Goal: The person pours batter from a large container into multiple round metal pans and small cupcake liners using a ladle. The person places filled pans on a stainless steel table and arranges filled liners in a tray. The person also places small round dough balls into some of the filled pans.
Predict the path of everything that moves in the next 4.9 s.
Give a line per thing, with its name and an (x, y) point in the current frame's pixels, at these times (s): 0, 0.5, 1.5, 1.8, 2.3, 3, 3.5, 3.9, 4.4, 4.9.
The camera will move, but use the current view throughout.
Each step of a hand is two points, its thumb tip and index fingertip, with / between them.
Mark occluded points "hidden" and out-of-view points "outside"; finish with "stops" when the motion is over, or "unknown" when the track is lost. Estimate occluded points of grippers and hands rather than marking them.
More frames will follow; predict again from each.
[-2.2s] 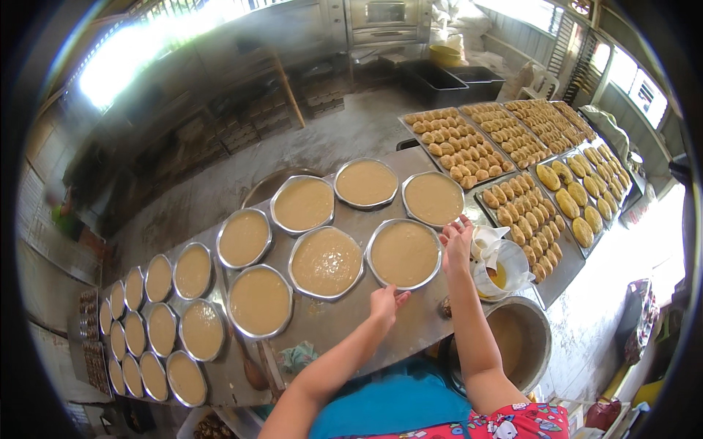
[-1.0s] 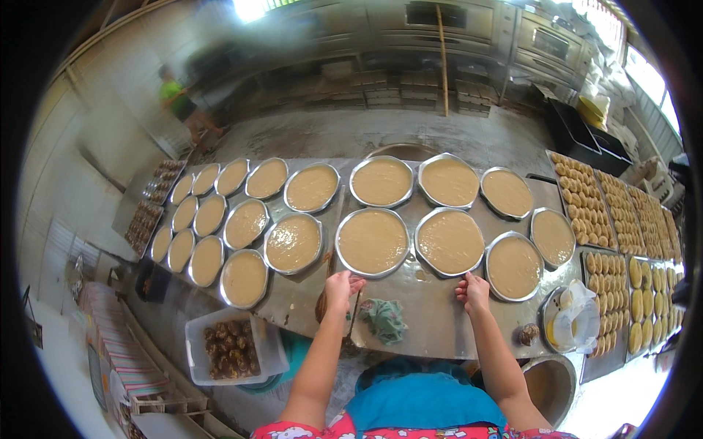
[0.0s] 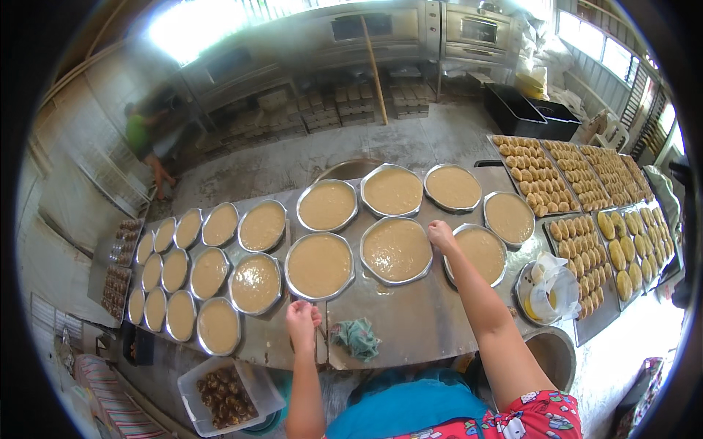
round metal pan of batter: (478, 256) (478, 256) (478, 256) (478, 256) (471, 250) (456, 234) stops
left hand: (307, 305)/(305, 303) (379, 295)/(379, 289) (387, 294)/(383, 285) (393, 298)/(388, 288) (415, 291)/(414, 282) (419, 282)/(419, 270) (415, 309)/(423, 292) (409, 326)/(416, 312) (369, 412)/(371, 400) outside
right hand: (430, 228)/(429, 226) (420, 234)/(418, 229) (421, 237)/(420, 233) (426, 237)/(425, 232) (501, 252)/(509, 244) (482, 244)/(489, 240) (511, 283)/(520, 258) (498, 315)/(529, 301) (492, 351)/(505, 336) (354, 423)/(349, 408)

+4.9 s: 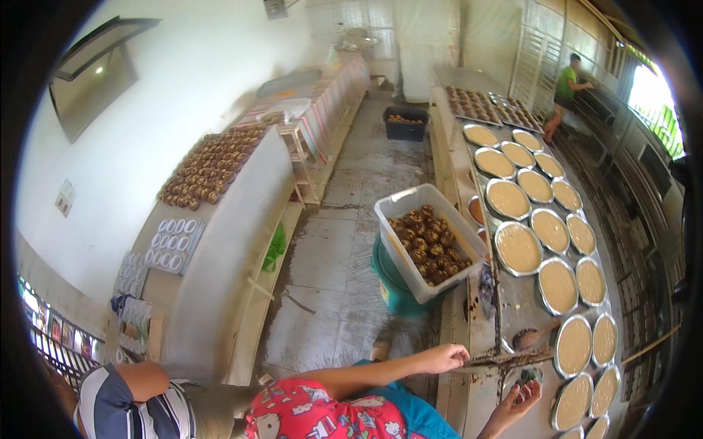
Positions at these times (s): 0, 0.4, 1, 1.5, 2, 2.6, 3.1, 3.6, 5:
muffin tray with white paper liners: (174, 245) (174, 245) (174, 245) (174, 245) (174, 245) (170, 240) (171, 266) (182, 278) (305, 148)
left hand: (459, 362)/(466, 359) (438, 293)/(443, 290) (318, 261)/(314, 254) (197, 230)/(193, 224) (200, 219)/(201, 212) (201, 215)/(201, 209) (159, 239)/(153, 242) (152, 282)/(162, 293) (271, 123)/(283, 134)
right hand: (519, 387)/(535, 381) (496, 309)/(506, 298) (456, 241)/(455, 233) (307, 197)/(303, 192) (292, 166)/(290, 163) (271, 154)/(269, 154) (222, 191)/(217, 194) (189, 226)/(190, 230) (323, 151)/(329, 147)

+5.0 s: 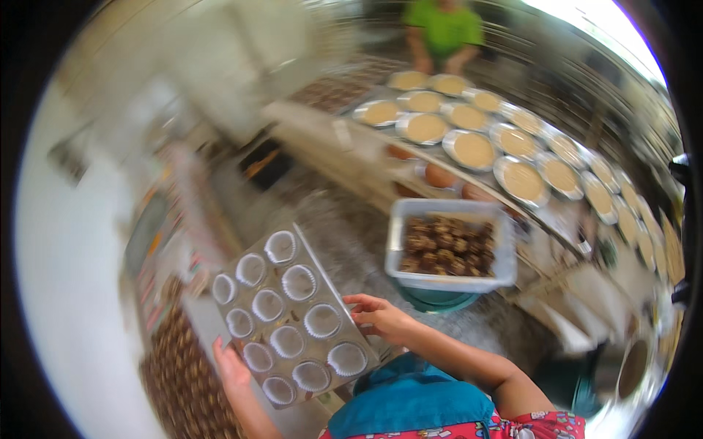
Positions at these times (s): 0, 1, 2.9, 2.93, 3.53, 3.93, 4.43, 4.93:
muffin tray with white paper liners: (288, 318) (617, 290) (628, 268) (628, 269) (627, 270) (629, 267) stops
crumpled green cloth: (607, 252) hidden (642, 200) (641, 201) (643, 216) (641, 218) (638, 218) (640, 202)
left hand: (216, 336)/(240, 329) (619, 243)/(613, 260) (618, 207)/(614, 199) (617, 208)/(614, 200) (620, 221)/(618, 213) (620, 222)/(617, 215) (619, 221)/(615, 213) (622, 204)/(619, 194)
right hand: (353, 316)/(343, 301) (636, 334)/(637, 327) (628, 288)/(625, 283) (628, 289)/(625, 284) (628, 292)/(627, 286) (630, 287)/(627, 282) (625, 291)/(623, 285) (636, 253)/(633, 248)

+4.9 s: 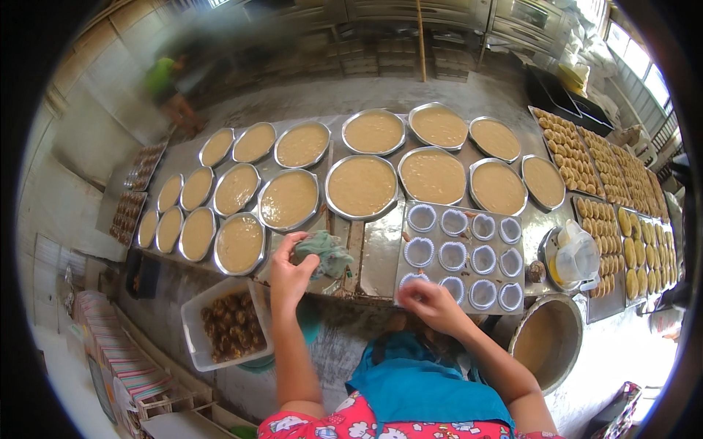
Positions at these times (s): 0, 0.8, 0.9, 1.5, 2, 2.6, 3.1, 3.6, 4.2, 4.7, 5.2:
crumpled green cloth: (324, 255) (355, 250) (363, 247) (399, 246) (398, 244) (398, 244) (398, 244) (398, 244) (398, 244) (398, 244) hidden
small white plastic scoop: hidden hidden hidden hidden (576, 252) (577, 251) (591, 255) (598, 258) (603, 251) (613, 291) (575, 332)
left hand: (313, 256)/(309, 236) (356, 238)/(356, 238) (359, 233)/(356, 228) (394, 256)/(397, 234) (402, 269)/(398, 258) (414, 297)/(409, 285) (517, 311)/(525, 303) (524, 312)/(525, 298) (533, 281)/(529, 263) (544, 247)/(537, 233) (541, 241)/(529, 232)
right hand: (405, 305)/(400, 294) (377, 278)/(374, 269) (387, 288)/(387, 280) (568, 296)/(565, 298) (575, 246)/(579, 247) (578, 255)/(580, 255) (602, 263)/(602, 263) (600, 277)/(602, 275) (603, 277)/(600, 275) (604, 317)/(603, 313) (566, 352)/(564, 353)

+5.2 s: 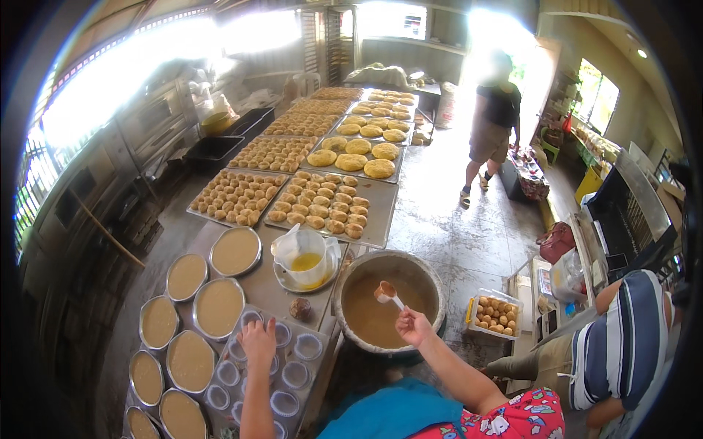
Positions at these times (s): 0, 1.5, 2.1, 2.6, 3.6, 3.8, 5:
small white plastic scoop: (388, 293) (374, 315) (376, 316) (375, 318) (371, 320) (373, 321) (377, 311)
left hand: (271, 322)/(262, 326) (320, 353)/(312, 342) (329, 362)/(322, 349) (331, 363)/(324, 351) (328, 365)/(321, 353) (330, 365)/(322, 353) (344, 361)/(336, 350)
right hand: (406, 306)/(405, 311) (395, 321)/(397, 328) (394, 323)/(397, 329) (393, 324)/(396, 330) (390, 326)/(395, 333) (391, 326)/(397, 333) (393, 313)/(398, 320)

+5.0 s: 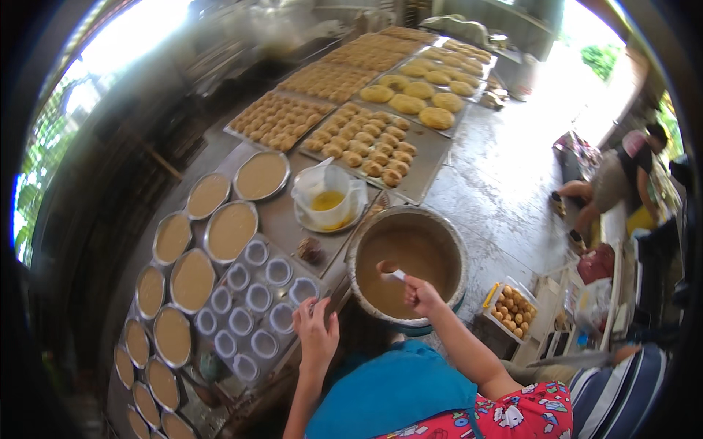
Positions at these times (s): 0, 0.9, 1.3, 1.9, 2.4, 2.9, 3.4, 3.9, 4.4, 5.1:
small white plastic scoop: (389, 270) (373, 304) (378, 295) (379, 293) (310, 299) (297, 316) (302, 311) (318, 278) (386, 250) (377, 295)
left hand: (332, 317)/(328, 302) (323, 374)/(314, 363) (329, 363)/(321, 351) (323, 361)/(316, 351) (304, 364)/(295, 354) (295, 372)/(286, 362) (297, 357)/(286, 345) (298, 351)/(289, 339) (326, 350)/(322, 338) (322, 346)/(319, 335)
right hand: (405, 276)/(409, 286) (379, 304)/(381, 304) (380, 300)/(382, 299) (401, 285)/(404, 290) (342, 287)/(339, 293) (327, 323)/(318, 321) (329, 321)/(320, 316) (353, 278)/(351, 288) (386, 262)/(386, 262) (379, 296)/(382, 297)

